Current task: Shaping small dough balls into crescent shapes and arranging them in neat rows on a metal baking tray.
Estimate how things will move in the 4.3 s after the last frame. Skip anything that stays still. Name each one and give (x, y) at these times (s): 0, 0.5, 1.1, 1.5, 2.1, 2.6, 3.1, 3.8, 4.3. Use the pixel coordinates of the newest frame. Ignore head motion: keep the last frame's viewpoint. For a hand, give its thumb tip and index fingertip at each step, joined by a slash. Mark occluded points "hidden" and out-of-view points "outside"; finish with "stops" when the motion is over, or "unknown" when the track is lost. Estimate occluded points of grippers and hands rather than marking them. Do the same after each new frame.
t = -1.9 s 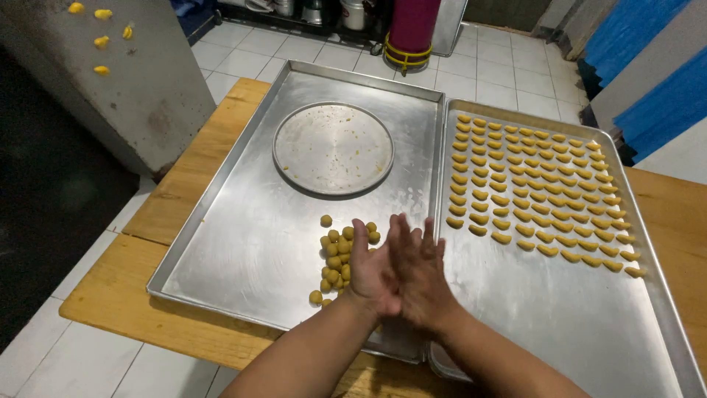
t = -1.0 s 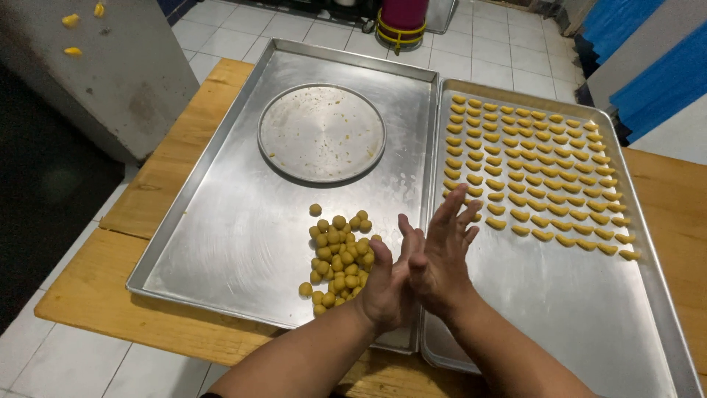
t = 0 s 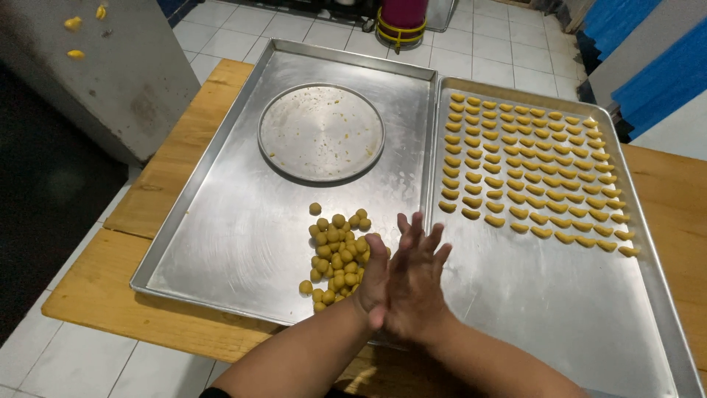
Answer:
yellow dough piece: hidden hidden hidden (400, 267) (419, 279) (459, 226) (448, 221) stops
left hand: (369, 316)/(406, 237) (363, 241)/(406, 230) (358, 228)/(432, 221) (350, 222)/(410, 212) (404, 254)/(405, 222) (430, 257)/(422, 236) (424, 254)/(421, 239) (358, 211)/(365, 201) (370, 212)/(405, 211)
right hand: (392, 275)/(438, 216) (374, 326)/(395, 247) (406, 256)/(449, 191) (409, 292)/(410, 263) (413, 285)/(412, 276) (459, 229)/(463, 224) (447, 226)/(452, 217) (379, 239)/(383, 242) (388, 265)/(382, 246)

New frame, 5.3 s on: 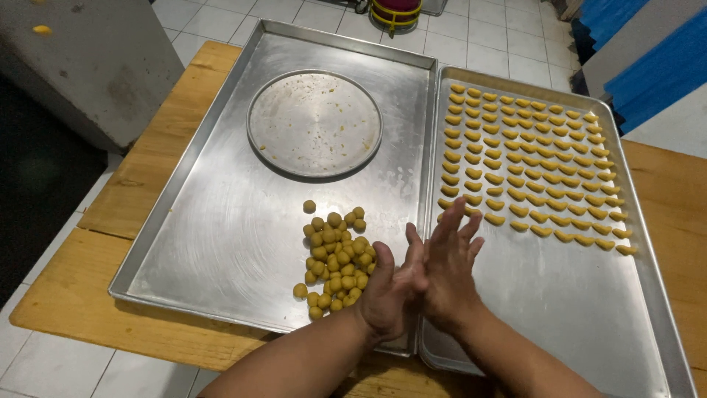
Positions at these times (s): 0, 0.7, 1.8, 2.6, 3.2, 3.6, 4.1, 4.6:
yellow dough piece: hidden hidden (414, 283) (418, 302) (442, 274) (453, 231) (447, 233) (445, 233)
left hand: (370, 243)/(432, 221) (370, 244)/(413, 228) (370, 238)/(440, 232) (389, 253)/(402, 215) (425, 270)/(412, 230) (415, 257)/(422, 239) (394, 245)/(409, 230) (348, 214)/(358, 200)
right hand: (405, 257)/(454, 211) (385, 360)/(401, 279) (422, 274)/(456, 203) (418, 315)/(413, 298) (442, 281)/(440, 271) (454, 237)/(457, 229) (444, 241)/(450, 228) (383, 240)/(377, 224)

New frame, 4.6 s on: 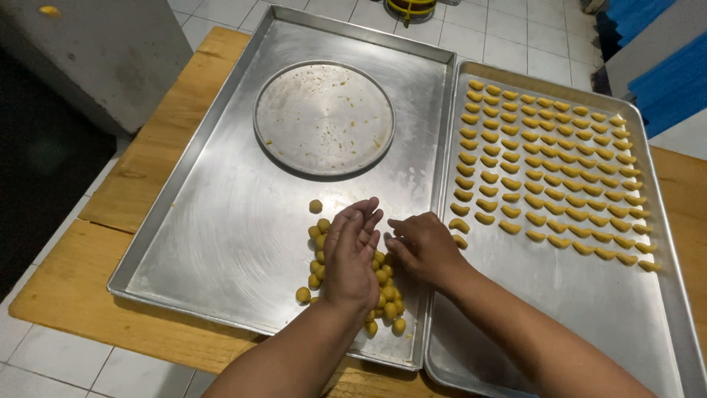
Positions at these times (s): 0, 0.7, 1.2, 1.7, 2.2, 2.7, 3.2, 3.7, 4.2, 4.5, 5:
left hand: (357, 216)/(367, 201) (368, 221)/(373, 204) (389, 229)/(432, 231) (372, 240)/(452, 234) (386, 252)/(445, 240) (381, 253)/(445, 239) (384, 256)/(441, 236) (378, 257)/(439, 233) (381, 263)/(445, 231) (386, 271)/(423, 228) (389, 269)/(423, 228)
right hand: (391, 243)/(386, 225) (378, 229)/(374, 218) (420, 285)/(408, 278) (412, 305)/(420, 226) (435, 274)/(469, 212) (449, 297)/(477, 209) (443, 310)/(472, 215) (410, 322)/(460, 241) (424, 336)/(458, 239) (455, 288)/(486, 210) (453, 281)/(486, 209)

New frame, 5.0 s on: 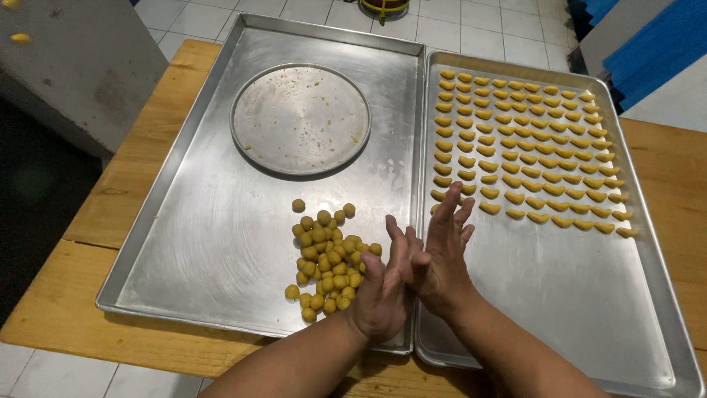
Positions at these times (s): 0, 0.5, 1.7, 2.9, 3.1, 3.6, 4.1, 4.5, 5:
yellow dough piece: hidden (410, 278) (441, 271) (442, 242) stops
left hand: (366, 256)/(400, 215) (356, 234)/(424, 227) (413, 272)/(405, 225) (376, 240)/(380, 214) (370, 240)/(375, 211) (343, 226)/(357, 198) (341, 218)/(363, 201) (354, 217)/(367, 196) (351, 226)/(424, 221)
right hand: (427, 261)/(457, 190) (426, 266)/(459, 188) (439, 278)/(436, 268) (441, 254)/(446, 244) (441, 253)/(446, 243) (442, 252)/(450, 234) (391, 257)/(379, 247) (396, 256)/(394, 242) (396, 289)/(391, 213)

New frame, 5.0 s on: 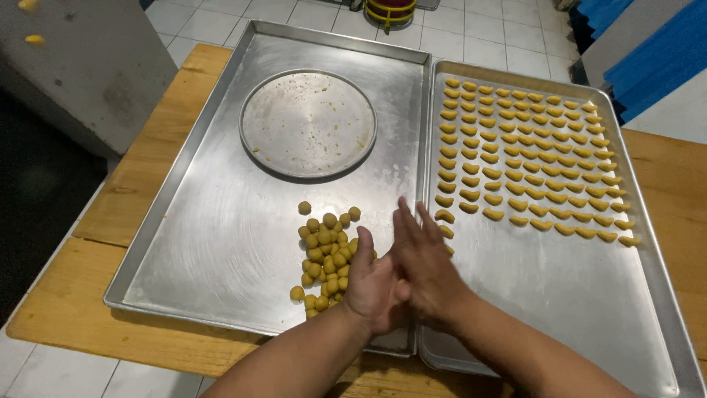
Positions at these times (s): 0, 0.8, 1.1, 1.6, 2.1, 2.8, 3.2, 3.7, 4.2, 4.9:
left hand: (357, 229)/(428, 226) (368, 246)/(431, 231) (354, 235)/(423, 224) (362, 239)/(433, 228) (366, 241)/(429, 231) (363, 237)/(411, 237) (380, 250)/(443, 226) (375, 248)/(444, 252) (372, 248)/(428, 225) (361, 245)/(437, 225)
right hand: (402, 292)/(397, 216) (420, 266)/(456, 202) (375, 335)/(403, 249) (389, 290)/(429, 228) (418, 302)/(448, 224) (374, 346)/(392, 248) (403, 267)/(443, 209) (389, 316)/(432, 222) (399, 324)/(426, 225) (391, 331)/(426, 238)

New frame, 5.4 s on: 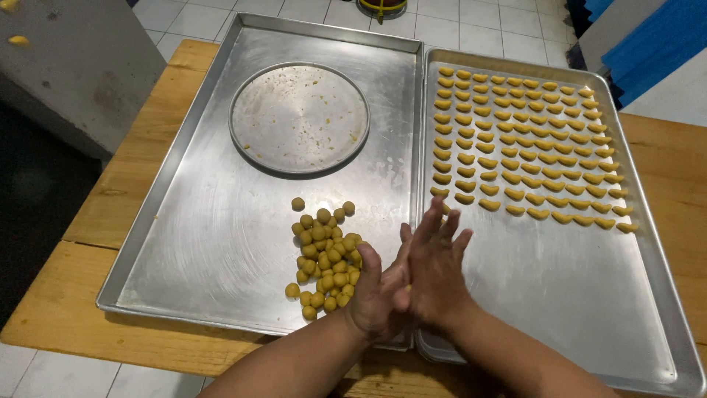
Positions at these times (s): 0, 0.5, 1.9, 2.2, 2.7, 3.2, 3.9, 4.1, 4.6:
yellow dough piece: (408, 287) (408, 287) (418, 282) (431, 276) (457, 258) (440, 257) (439, 258) (438, 258) hidden
left hand: (355, 245)/(434, 214) (357, 246)/(433, 214) (373, 255)/(392, 211) (411, 275)/(405, 220) (391, 245)/(392, 220) (378, 240)/(391, 220) (351, 226)/(367, 204) (352, 225)/(369, 205) (359, 223)/(376, 205)
right hand: (384, 267)/(437, 214) (395, 296)/(437, 212) (416, 295)/(415, 277) (426, 285)/(423, 274) (456, 267)/(456, 255) (440, 267)/(442, 251) (388, 258)/(388, 253) (378, 263)/(380, 259) (382, 268)/(390, 256)

